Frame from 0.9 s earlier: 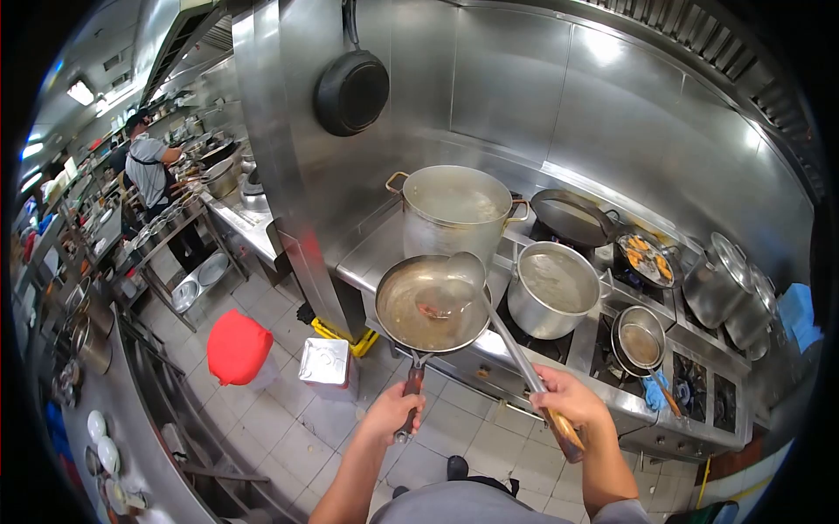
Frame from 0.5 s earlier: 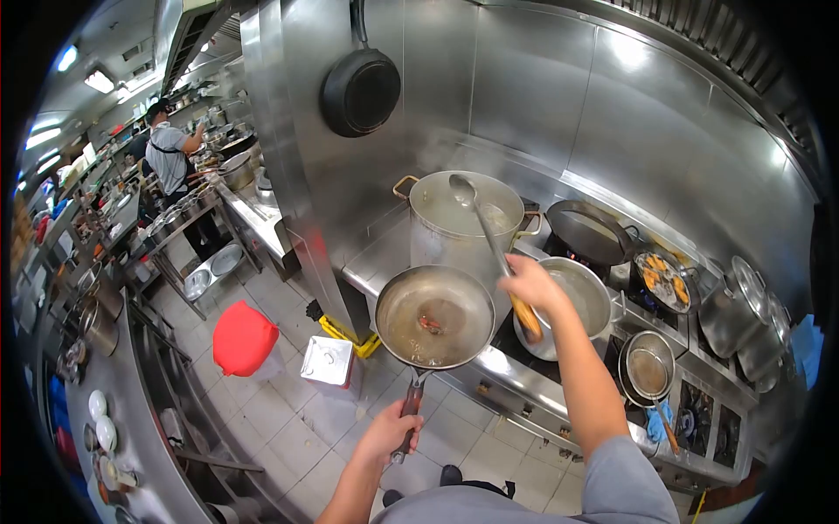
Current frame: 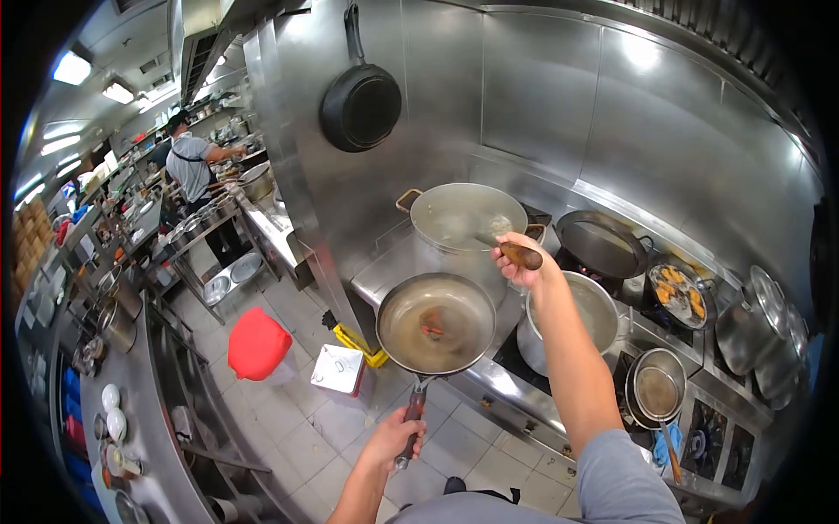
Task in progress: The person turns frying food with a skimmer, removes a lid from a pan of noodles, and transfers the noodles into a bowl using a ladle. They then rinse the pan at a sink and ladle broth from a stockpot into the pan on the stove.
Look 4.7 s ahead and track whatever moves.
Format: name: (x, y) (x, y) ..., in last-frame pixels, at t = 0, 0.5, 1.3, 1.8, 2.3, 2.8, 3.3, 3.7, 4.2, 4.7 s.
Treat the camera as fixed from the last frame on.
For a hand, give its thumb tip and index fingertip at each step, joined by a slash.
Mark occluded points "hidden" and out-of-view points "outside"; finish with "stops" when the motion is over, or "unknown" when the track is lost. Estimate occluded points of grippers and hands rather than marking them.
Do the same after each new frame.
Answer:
frying pan with brown handle: (435, 326) (448, 336) (573, 455) (722, 443) (724, 433) (714, 430) (705, 428) (705, 428) (705, 428) (723, 436)
long metal ladle with wooden handle: (488, 241) (538, 305) (636, 520) hidden hidden hidden hidden hidden hidden outside
left hand: (425, 424)/(425, 413) (420, 442)/(422, 429) outside unknown
right hand: (500, 233)/(500, 242) (575, 323)/(554, 328) outside unknown

